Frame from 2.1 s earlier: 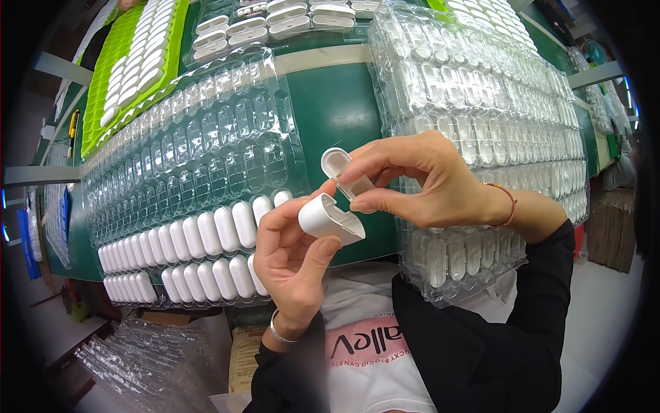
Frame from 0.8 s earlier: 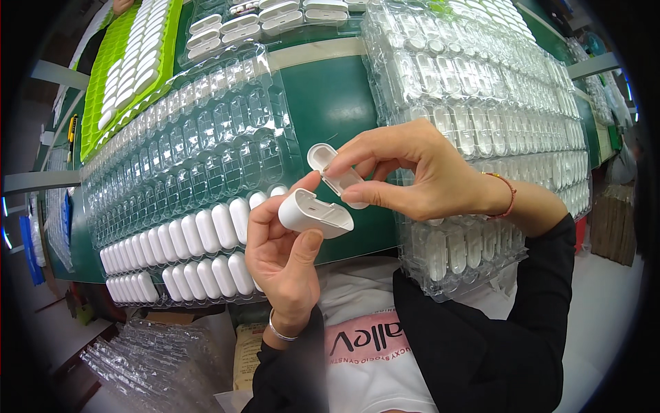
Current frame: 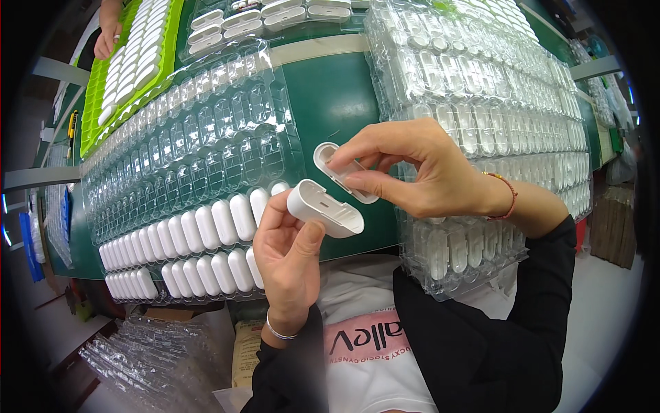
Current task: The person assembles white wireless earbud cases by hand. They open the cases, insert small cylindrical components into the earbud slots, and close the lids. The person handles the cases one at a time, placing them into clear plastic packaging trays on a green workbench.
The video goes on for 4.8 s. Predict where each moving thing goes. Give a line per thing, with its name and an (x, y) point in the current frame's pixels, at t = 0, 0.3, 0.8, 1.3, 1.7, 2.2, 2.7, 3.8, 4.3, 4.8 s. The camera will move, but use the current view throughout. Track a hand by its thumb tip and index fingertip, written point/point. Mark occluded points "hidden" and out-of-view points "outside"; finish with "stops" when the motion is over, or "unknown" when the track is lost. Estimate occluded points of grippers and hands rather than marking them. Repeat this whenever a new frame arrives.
white earbud case body: (324, 210) (326, 201) (326, 202) (329, 208) (331, 216) (353, 201) (311, 200) outside (207, 14) (207, 14)
white earbud case lid: (344, 172) (339, 171) (335, 171) (338, 173) (335, 181) (353, 170) (312, 169) outside (206, 7) (206, 7)
white earbud case body: (104, 257) (104, 257) (104, 257) (104, 257) (104, 257) (104, 257) (104, 257) (104, 257) (104, 257) (91, 247)
left hand: (309, 225)/(301, 184) (316, 214)/(304, 178) (322, 216)/(302, 185) (321, 226)/(309, 180) (331, 231)/(314, 200) (364, 215)/(339, 194) (318, 212)/(297, 188) (255, 239)/(240, 231) (157, 257)/(152, 255) (91, 254)/(81, 248)
right hand: (355, 183)/(337, 165) (353, 186)/(338, 171) (352, 188)/(342, 177) (358, 196)/(349, 190) (354, 203)/(346, 192) (368, 188)/(365, 185) (357, 201)/(338, 186) outside outside outside

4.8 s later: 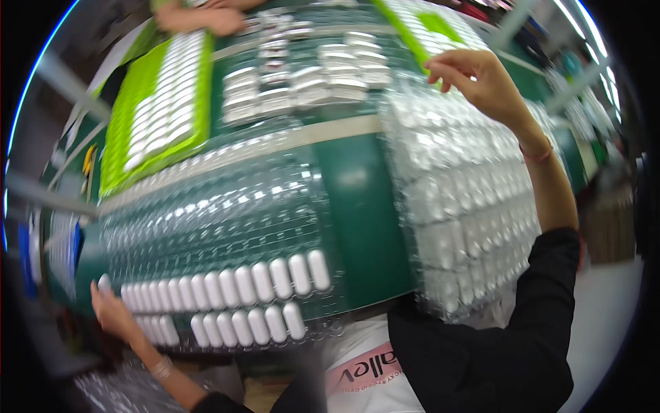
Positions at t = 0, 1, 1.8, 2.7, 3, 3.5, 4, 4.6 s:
white earbud case body: (105, 284) (358, 276) (309, 266) (305, 265) (313, 266) (321, 260) (319, 262) (324, 262)
white earbud case lid: hidden (510, 183) (329, 234) stops
left hand: (105, 291)/(93, 282) (368, 284)/(339, 258) (319, 273)/(288, 257) (313, 273)/(284, 250) (319, 277)/(291, 254) (319, 272)/(305, 245) (318, 274)/(302, 247) (335, 271)/(309, 256)
right hand: (434, 69)/(428, 70) (510, 184)/(512, 188) (345, 253)/(323, 230) (345, 247)/(322, 230) (344, 245)/(322, 230) (341, 250)/(333, 238) (346, 246)/(334, 238) (350, 249)/(343, 247)

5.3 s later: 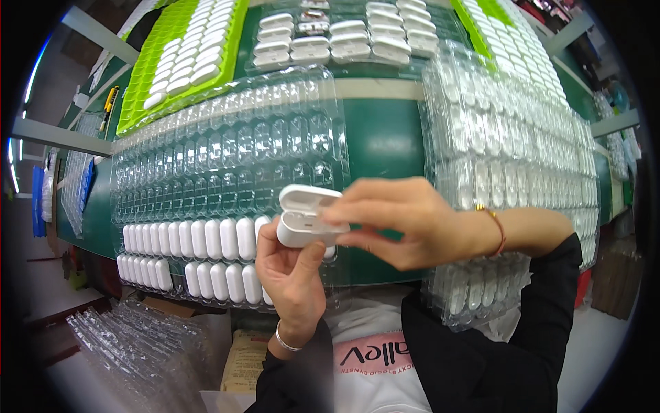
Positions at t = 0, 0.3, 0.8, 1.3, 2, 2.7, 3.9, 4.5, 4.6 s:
white earbud case body: (309, 229) (293, 95) (278, 14) (281, 14) (281, 14) (281, 14) (281, 14) hidden hidden
white earbud case lid: (310, 197) (291, 75) (278, 6) (282, 8) (282, 8) (282, 8) hidden hidden hidden
white earbud case body: (127, 239) (127, 239) (127, 239) (123, 251) (369, 282) (393, 282) (328, 227) (332, 222) (327, 223)
white earbud case lid: hidden hidden hidden hidden hidden (564, 217) (350, 188) stops
left hand: (321, 240)/(294, 216) (298, 244)/(277, 219) (294, 252)/(292, 248) (127, 251)/(122, 246) (379, 294)/(359, 253) (399, 291)/(383, 258) (340, 240)/(307, 206) (342, 237)/(313, 202) (335, 237)/(310, 204)
right hand: (349, 239)/(332, 223) (325, 93)/(315, 84) (283, 7)/(297, 10) (348, 11)/(362, 19) (578, 212)/(579, 226) (561, 230)/(563, 232) (367, 213)/(348, 189) stops

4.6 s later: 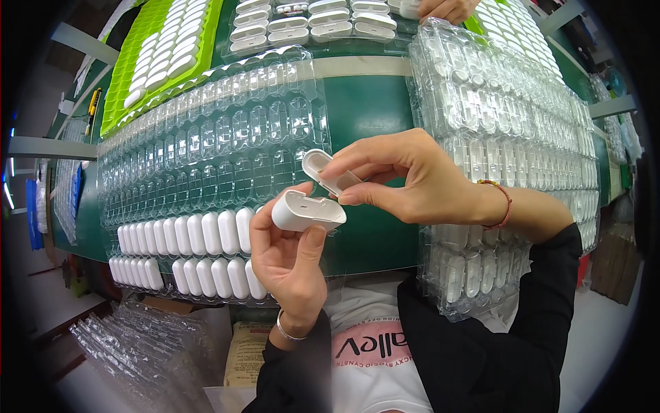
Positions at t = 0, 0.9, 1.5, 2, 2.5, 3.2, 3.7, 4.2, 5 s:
white earbud case body: (308, 212) (327, 209) (337, 231) (349, 235) (354, 235) (367, 226) (341, 220) (346, 224) (318, 244)
white earbud case lid: (329, 172) (329, 174) (329, 195) (347, 198) (354, 198) (340, 195) (327, 191) (331, 196) (332, 193)
left hand: (317, 226)/(290, 191) (328, 224)/(300, 194) (325, 247)/(302, 199) (351, 249)/(320, 220) (360, 246)/(322, 220) (343, 246)/(301, 214) (321, 241)/(294, 206) (340, 246)/(303, 224) (326, 241)/(305, 214)
right hand: (350, 197)/(328, 174) (349, 197)/(338, 187) (365, 203)/(342, 205) (358, 219)/(325, 194) (358, 223)/(324, 207) (355, 213)/(318, 194) (351, 226)/(307, 192) (358, 224)/(319, 210) (359, 196)/(322, 161)

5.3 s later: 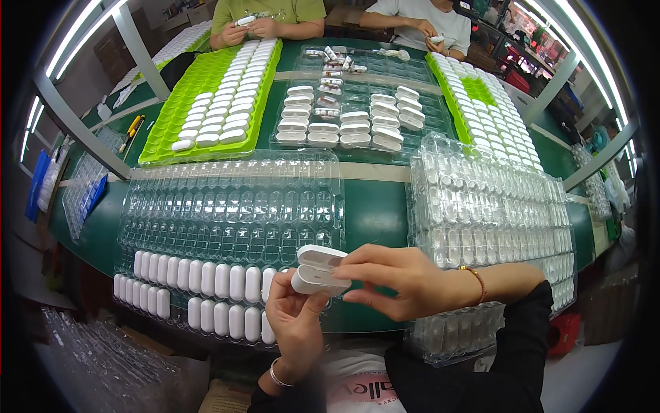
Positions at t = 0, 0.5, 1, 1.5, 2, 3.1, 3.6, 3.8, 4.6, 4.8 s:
white earbud case body: (320, 281) (401, 110) (420, 131) hidden hidden hidden hidden hidden hidden hidden
white earbud case lid: (323, 257) (405, 96) (423, 122) hidden hidden hidden hidden hidden hidden hidden
white earbud case body: (138, 264) (138, 264) (138, 264) (134, 259) (374, 324) (300, 288) (314, 273) (315, 274) (321, 277) (316, 276)
white earbud case lid: hidden hidden hidden hidden hidden (372, 208) (338, 245) stops
left hand: (324, 290)/(307, 271) (295, 307)/(287, 291) (241, 304)/(242, 301) (136, 265)/(135, 255) (387, 328)/(378, 311) (307, 298)/(285, 267) (321, 283)/(297, 256) (323, 283)/(299, 257) (328, 288)/(302, 259) (322, 285)/(297, 258)
right hand: (351, 301)/(341, 283) (413, 119)/(412, 113) (427, 132)/(425, 129) (462, 140)/(456, 135) (569, 235)/(561, 246) (364, 228)/(365, 207) (347, 265)/(329, 235) (346, 271)/(327, 242) (348, 267)/(332, 242) (347, 264)/(329, 241)

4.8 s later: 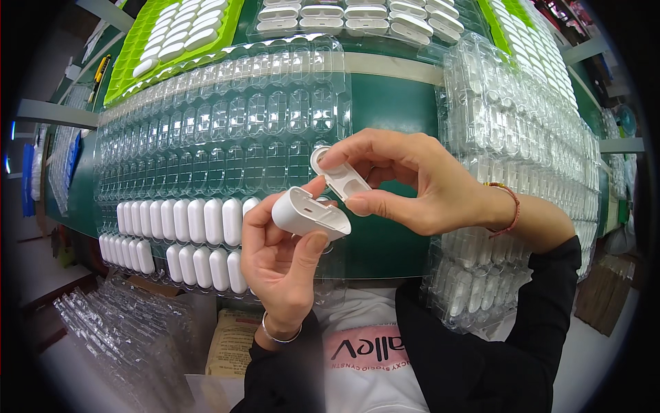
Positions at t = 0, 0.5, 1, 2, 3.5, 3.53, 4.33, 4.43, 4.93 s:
white earbud case body: (310, 215) (318, 215) (325, 209) (338, 215) (348, 221) (347, 221) (355, 216) stops
white earbud case lid: (340, 177) (340, 180) (336, 179) (338, 182) (345, 191) (345, 191) (350, 183) stops
left hand: (319, 232)/(281, 191) (319, 235)/(293, 188) (319, 225)/(299, 185) (344, 235)/(306, 208) (341, 242)/(308, 208) (341, 241)/(308, 207) (349, 235)/(314, 204) stops
right hand: (356, 201)/(329, 166) (356, 194)/(333, 168) (357, 200)/(334, 183) (366, 211)/(347, 199) (367, 211)/(324, 197) (368, 211)/(324, 195) (380, 205)/(325, 189) stops

